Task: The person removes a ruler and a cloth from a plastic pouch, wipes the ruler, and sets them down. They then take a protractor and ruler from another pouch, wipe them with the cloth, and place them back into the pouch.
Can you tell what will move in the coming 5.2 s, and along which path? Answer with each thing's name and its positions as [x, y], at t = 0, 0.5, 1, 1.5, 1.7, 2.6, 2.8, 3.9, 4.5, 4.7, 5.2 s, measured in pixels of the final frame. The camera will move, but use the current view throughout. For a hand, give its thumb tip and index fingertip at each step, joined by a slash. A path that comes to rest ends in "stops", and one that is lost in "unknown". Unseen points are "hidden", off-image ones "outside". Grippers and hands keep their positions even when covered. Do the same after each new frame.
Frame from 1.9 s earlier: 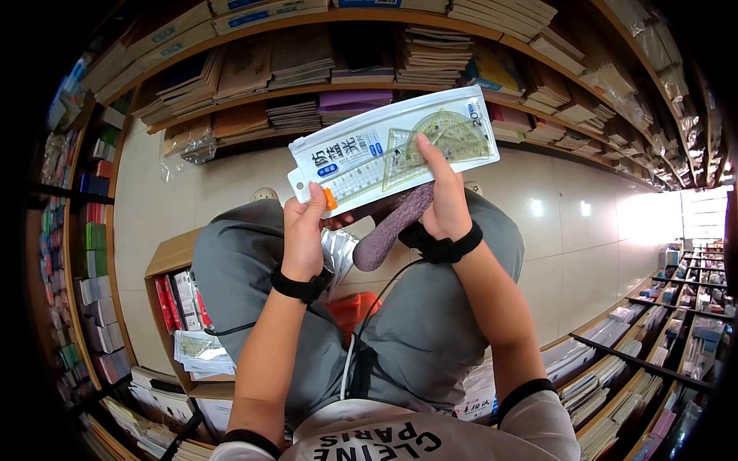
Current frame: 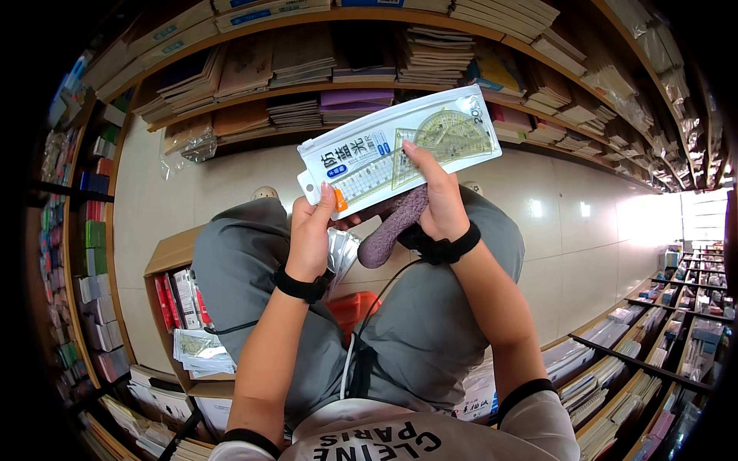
white and clear plastic ruler set pouch: [400, 151] [401, 149] [403, 149] [395, 156] [387, 150] [350, 152] [369, 167] [363, 166] [286, 146] [285, 146] [323, 161]
purple cloth: [393, 227] [394, 226] [395, 224] [391, 232] [384, 240] [379, 201] [406, 192] [393, 141] [348, 169] [360, 173] [391, 161]
translucent yellow-green protractor: [451, 135] [454, 134] [459, 135] [422, 139] [404, 135] hidden hidden hidden hidden hidden hidden

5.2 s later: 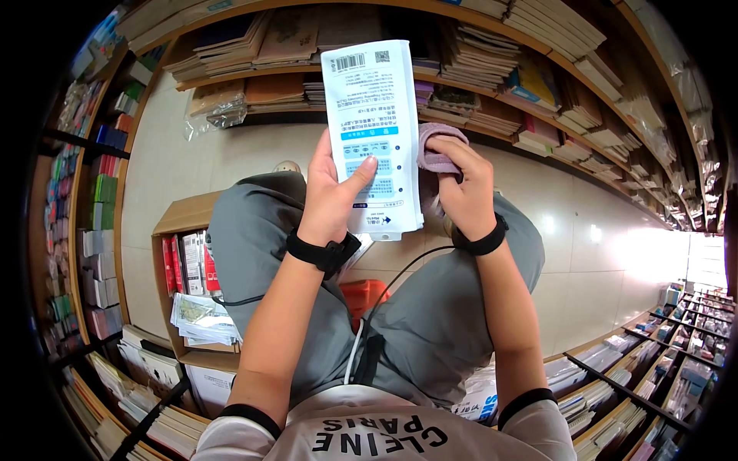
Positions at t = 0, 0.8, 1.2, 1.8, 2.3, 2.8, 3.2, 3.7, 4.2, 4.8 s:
white and clear plastic ruler set pouch: [374, 138] [390, 166] [424, 176] [400, 137] [413, 158] [402, 175] [399, 177] [391, 188] [403, 189] [402, 195]
purple cloth: [439, 150] [424, 149] [472, 142] [451, 176] [459, 182] [451, 184] [450, 183] [445, 192] [455, 181] [456, 179]
translucent yellow-green protractor: hidden hidden [437, 145] [398, 106] [412, 134] [400, 158] [405, 156] [399, 163] [411, 160] [408, 164]
left hand: [379, 159]/[356, 120] [395, 202]/[400, 149] [412, 224]/[416, 160] [378, 169]/[377, 144] [397, 174]/[400, 167] [374, 159]/[375, 157] [374, 156]/[377, 155] [372, 161]/[377, 154] [379, 164]/[387, 158] [380, 163]/[383, 156]
right hand: [449, 169]/[433, 143] [428, 183]/[404, 148] [469, 152]/[463, 115] [477, 144]/[472, 125] [449, 145]/[451, 144] [434, 158]/[437, 154] [432, 157]/[433, 155] [426, 161]/[429, 160] [436, 154]/[435, 155] [432, 158]/[432, 158]

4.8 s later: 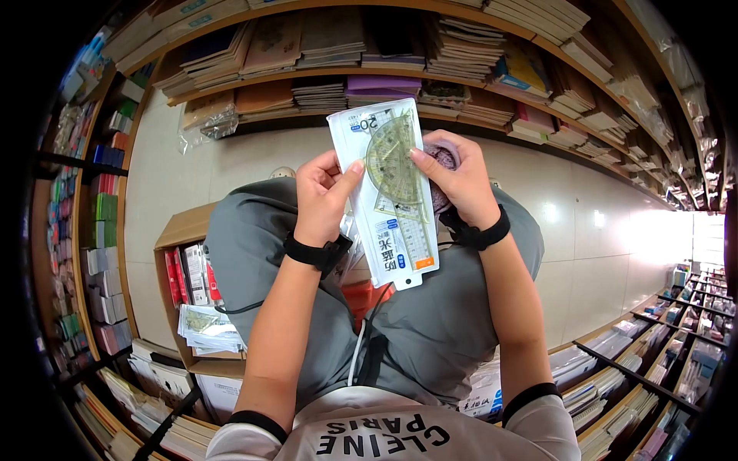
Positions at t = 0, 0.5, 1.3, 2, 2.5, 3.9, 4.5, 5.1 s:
white and clear plastic ruler set pouch: [387, 194] [397, 190] [391, 185] [387, 197] [372, 195] [359, 175] [359, 182] [370, 136]
purple cloth: [441, 173] [446, 167] [443, 173] [418, 122] [402, 138] [413, 181] [410, 186] [406, 217]
translucent yellow-green protractor: [391, 161] [397, 158] [398, 154] [392, 160] [368, 147] hidden hidden [367, 181]
left hand: [362, 163]/[366, 155] [370, 165]/[377, 161] [370, 164]/[376, 157] [368, 161]/[378, 170] [340, 153]/[354, 154] [370, 173]/[369, 166] [338, 149]/[332, 143] [346, 147]/[361, 155]
right hand: [414, 154]/[415, 153] [423, 146]/[420, 148] [420, 149]/[417, 147] [411, 152]/[404, 131] [411, 159]/[408, 152] [383, 170]/[383, 159] [386, 179]/[388, 175] [400, 157]/[405, 167]

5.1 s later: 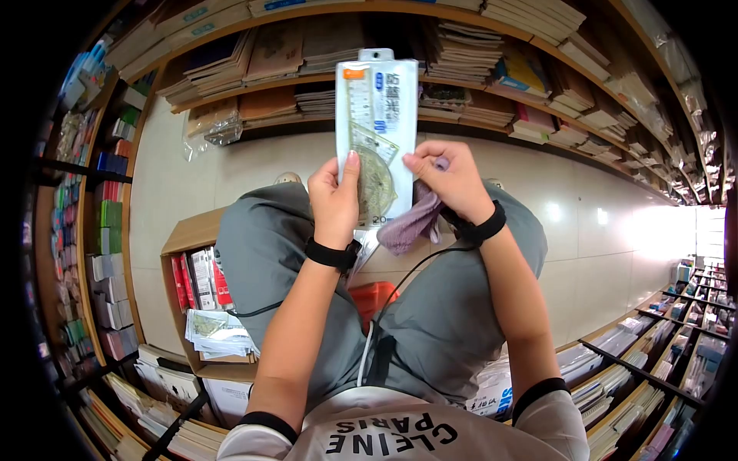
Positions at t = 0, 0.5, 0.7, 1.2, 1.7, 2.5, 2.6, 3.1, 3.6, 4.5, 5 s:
white and clear plastic ruler set pouch: [376, 141] [350, 135] [358, 136] [356, 137] [375, 144] [369, 141] [367, 141] [352, 141] [300, 136] [220, 154] [290, 133]
purple cloth: [413, 219] [414, 219] [415, 214] [415, 213] [414, 225] [428, 206] [430, 204] [439, 188] [412, 209] [373, 230] [348, 119]
translucent yellow-green protractor: [374, 184] [354, 181] [362, 180] [360, 180] [382, 186] [416, 139] [416, 140] [471, 134] [413, 172] [377, 196] [369, 101]
left hand: [352, 152]/[367, 159] [328, 148]/[343, 147] [335, 149]/[352, 148] [336, 148]/[352, 150] [353, 156]/[367, 155] [371, 157]/[367, 144] [368, 157]/[365, 143] [341, 152]/[347, 143] [292, 140]/[297, 131] [226, 169]/[227, 157] [279, 151]/[283, 136]
right hand: [406, 161]/[411, 170] [402, 167]/[402, 162] [401, 168]/[399, 162] [405, 175]/[402, 165] [395, 177]/[400, 172] [431, 149]/[427, 144] [429, 154]/[426, 143] [464, 144]/[466, 136] [439, 166]/[432, 158] [376, 202]/[383, 200] [384, 97]/[386, 108]

